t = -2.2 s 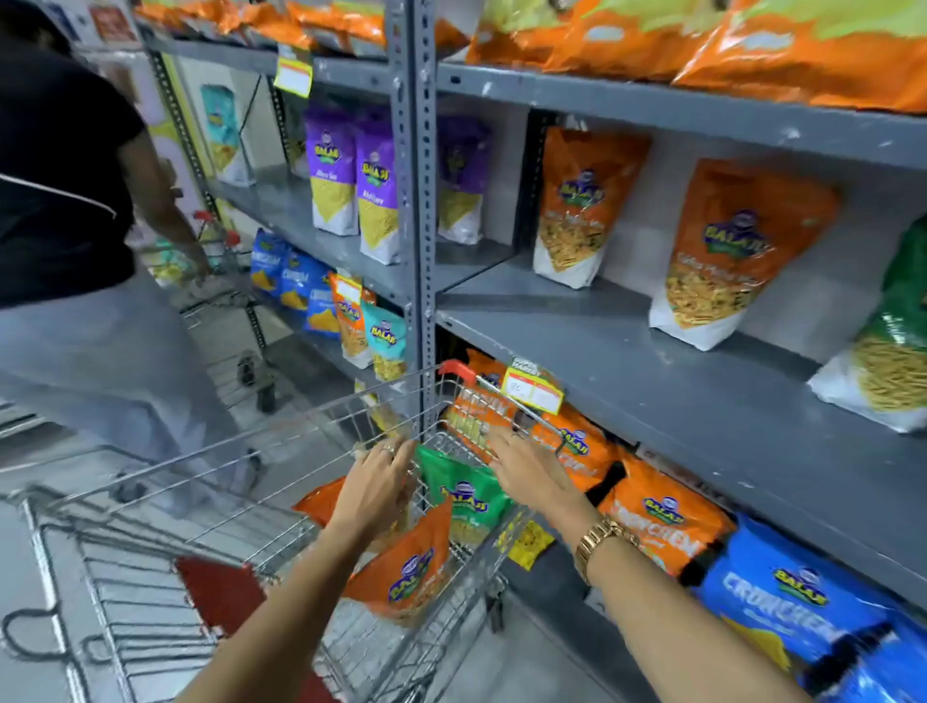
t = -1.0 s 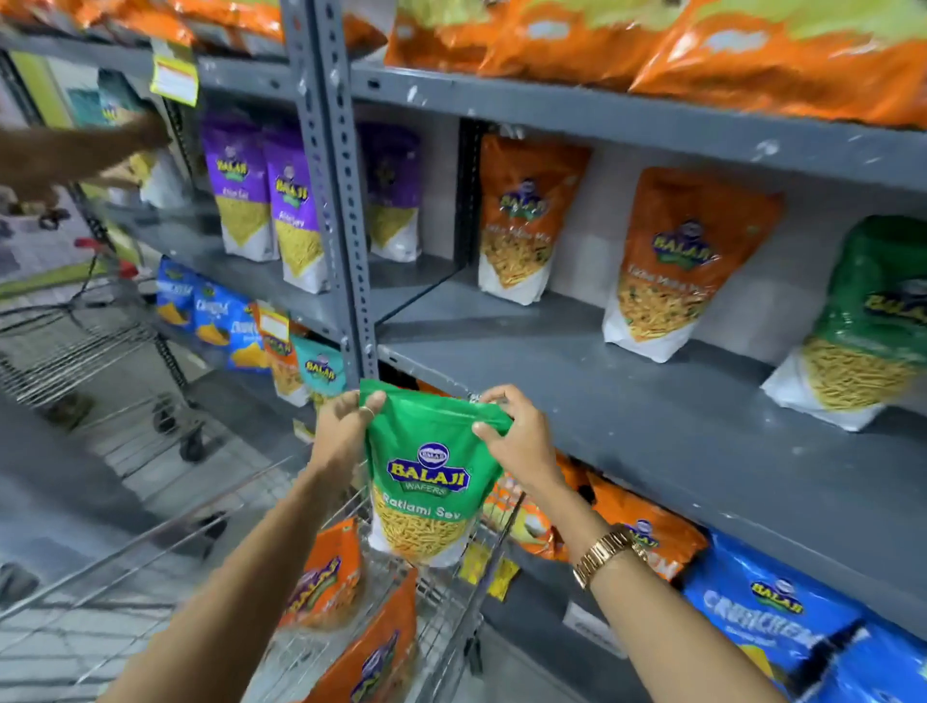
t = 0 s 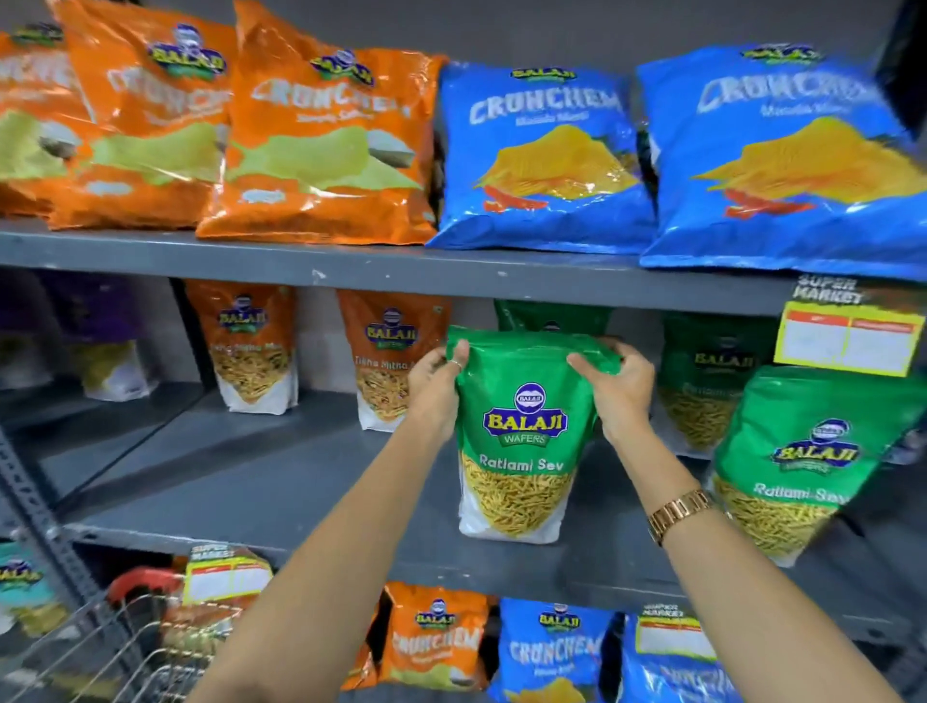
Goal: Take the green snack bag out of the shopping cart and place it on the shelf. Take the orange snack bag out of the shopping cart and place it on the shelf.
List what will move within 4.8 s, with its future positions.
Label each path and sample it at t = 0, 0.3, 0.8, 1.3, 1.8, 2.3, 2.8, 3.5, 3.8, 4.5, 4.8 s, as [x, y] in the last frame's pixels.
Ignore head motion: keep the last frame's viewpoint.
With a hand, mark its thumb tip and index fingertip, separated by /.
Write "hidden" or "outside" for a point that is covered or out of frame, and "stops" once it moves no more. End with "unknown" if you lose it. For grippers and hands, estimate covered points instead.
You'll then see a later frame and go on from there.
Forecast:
green Balaji Ratlami Sev bag: [523, 435] [536, 431] [476, 506] stops
orange Balaji Tikha Mitha Mix bag: outside outside outside outside outside outside [105, 611] [323, 407] [339, 408] [357, 394] [357, 394]
left hand: [466, 348]/[470, 349] [486, 349]/[488, 346] [387, 404]/[385, 400] outside/[110, 695] outside outside outside [258, 323]/[259, 318] [284, 328]/[282, 315] outside outside
right hand: [566, 356]/[588, 342] [578, 355]/[599, 340] [495, 412]/[489, 398] [242, 622]/[236, 616] outside outside [170, 498]/[152, 504] [363, 330]/[362, 343] [383, 339]/[397, 330] [120, 574]/[109, 572] outside

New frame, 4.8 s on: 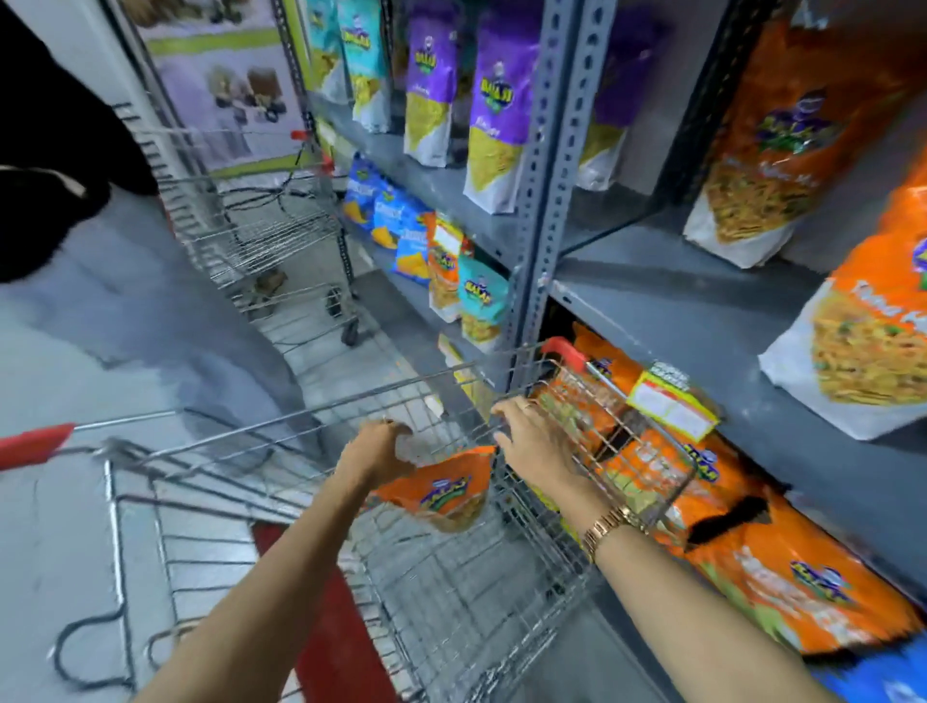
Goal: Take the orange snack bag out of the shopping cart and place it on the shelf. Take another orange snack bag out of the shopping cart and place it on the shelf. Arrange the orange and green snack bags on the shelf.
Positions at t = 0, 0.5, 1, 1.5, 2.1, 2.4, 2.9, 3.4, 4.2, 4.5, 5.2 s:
orange Balaji Tikha Mitha Mix bag: [869, 319] [869, 319] [869, 319] [869, 319] [869, 319] [869, 319] [869, 319] outside outside outside outside
orange Balaji Tikha Mitha Mix bag: [442, 490] [437, 495] [464, 444] [632, 238] [700, 172] [688, 176] [695, 179] [672, 182] [713, 195] stops
left hand: [411, 468]/[407, 433] [381, 492]/[383, 492] [414, 379]/[420, 385] [564, 107]/[575, 131] [648, 70]/[636, 84] [643, 88]/[620, 98] [695, 245]/[645, 195] [678, 303]/[623, 224] [707, 316]/[647, 235] stops
right hand: [498, 430]/[495, 407] [498, 463]/[492, 462] [540, 404]/[541, 399] [758, 156]/[764, 154] [807, 110]/[812, 111] [768, 137]/[786, 131] [803, 266]/[821, 241] [772, 360]/[926, 336] [793, 367]/outside [799, 360]/outside [811, 364]/outside

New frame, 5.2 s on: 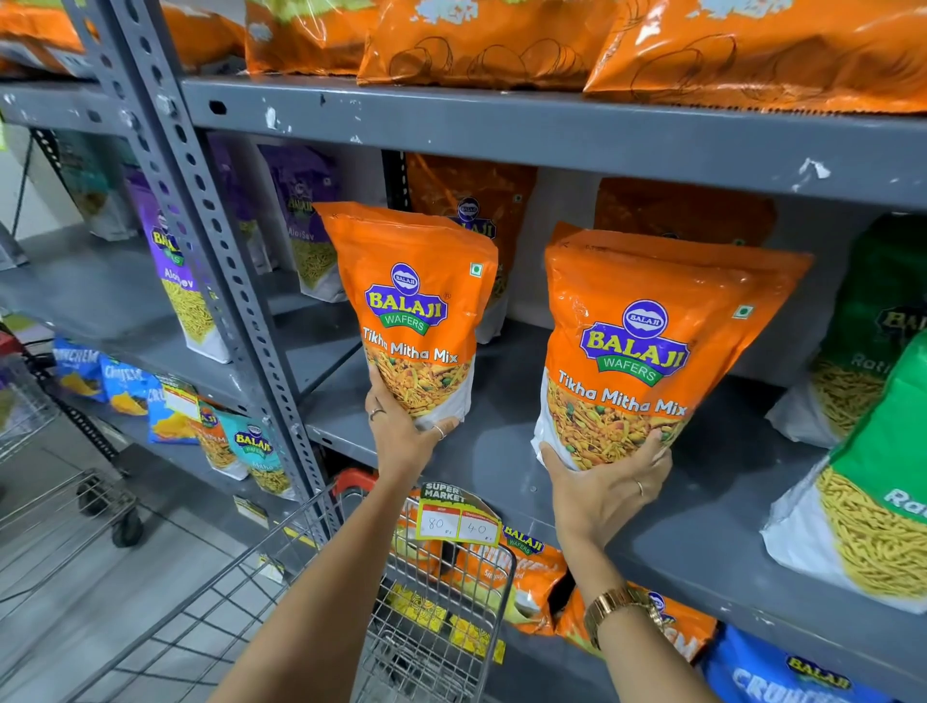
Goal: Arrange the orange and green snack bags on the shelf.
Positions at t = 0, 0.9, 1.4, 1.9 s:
green Balaji Ratlami Sev bag: [866, 493] [866, 493] [866, 493] outside
left hand: [456, 418]/[376, 363] [544, 445]/[521, 433] [862, 539]/[794, 467] outside/[840, 471]
right hand: [544, 438]/[643, 422] [736, 518]/[808, 508] outside outside

